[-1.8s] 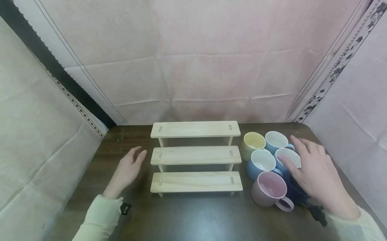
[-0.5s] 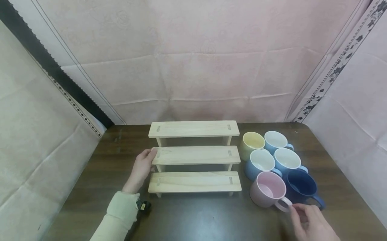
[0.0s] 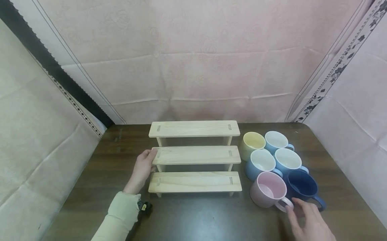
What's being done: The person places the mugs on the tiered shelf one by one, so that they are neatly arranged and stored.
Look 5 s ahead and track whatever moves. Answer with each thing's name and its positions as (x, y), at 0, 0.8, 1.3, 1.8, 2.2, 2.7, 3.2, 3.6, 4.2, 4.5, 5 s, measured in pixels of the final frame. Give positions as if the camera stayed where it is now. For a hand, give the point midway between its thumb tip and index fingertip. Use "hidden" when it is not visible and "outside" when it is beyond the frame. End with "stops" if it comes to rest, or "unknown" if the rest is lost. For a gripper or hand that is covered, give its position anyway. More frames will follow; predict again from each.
pink mug: (268, 189) (269, 190) (268, 190) (265, 194) (266, 194) (261, 187) (254, 176) (244, 170) (229, 159) (225, 152) (215, 144)
right hand: (289, 203) (285, 205) (285, 205) (286, 207) (287, 207) (285, 200) (276, 189) (266, 182) (249, 167) (244, 160) (234, 150)

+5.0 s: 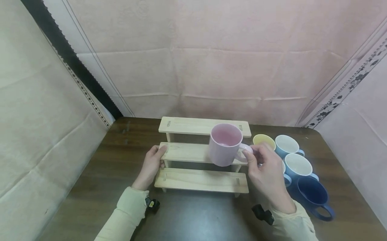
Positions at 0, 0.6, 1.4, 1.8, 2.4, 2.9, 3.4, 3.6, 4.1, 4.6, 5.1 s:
pink mug: (226, 145) (214, 140) (205, 127) (203, 122) (199, 117) (196, 115) (193, 114) stops
right hand: (245, 152) (232, 147) (223, 131) (219, 127) (214, 122) (210, 120) (206, 121) (205, 121) (203, 121) (211, 123) (236, 130)

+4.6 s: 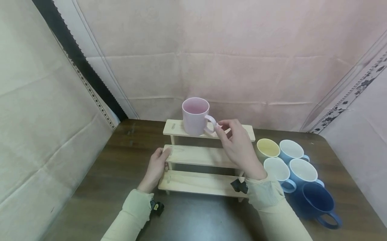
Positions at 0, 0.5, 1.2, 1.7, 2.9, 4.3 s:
right hand: (215, 126) (240, 133) (278, 146) (298, 159) (331, 185) (333, 212)

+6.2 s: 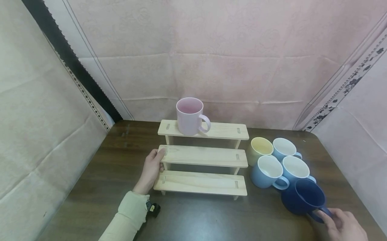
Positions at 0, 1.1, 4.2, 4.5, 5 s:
dark blue mug: (304, 197) (304, 197) hidden (309, 157) (292, 148)

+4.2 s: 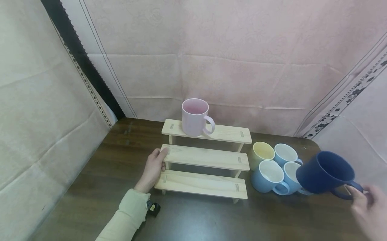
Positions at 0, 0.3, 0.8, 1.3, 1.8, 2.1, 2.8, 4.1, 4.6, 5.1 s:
dark blue mug: hidden (311, 163) (294, 153) (285, 147) (279, 143) (277, 141) (264, 132) (243, 125) (238, 123) (233, 122)

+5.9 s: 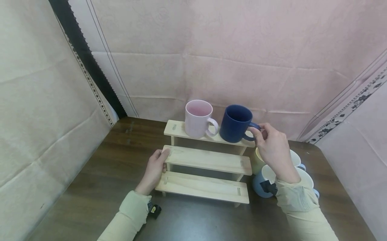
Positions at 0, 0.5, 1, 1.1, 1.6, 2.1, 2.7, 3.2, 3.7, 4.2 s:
right hand: (251, 130) (263, 138) (277, 153) (279, 156) (282, 165) (288, 176) (292, 181) (289, 185) (285, 188) (281, 188)

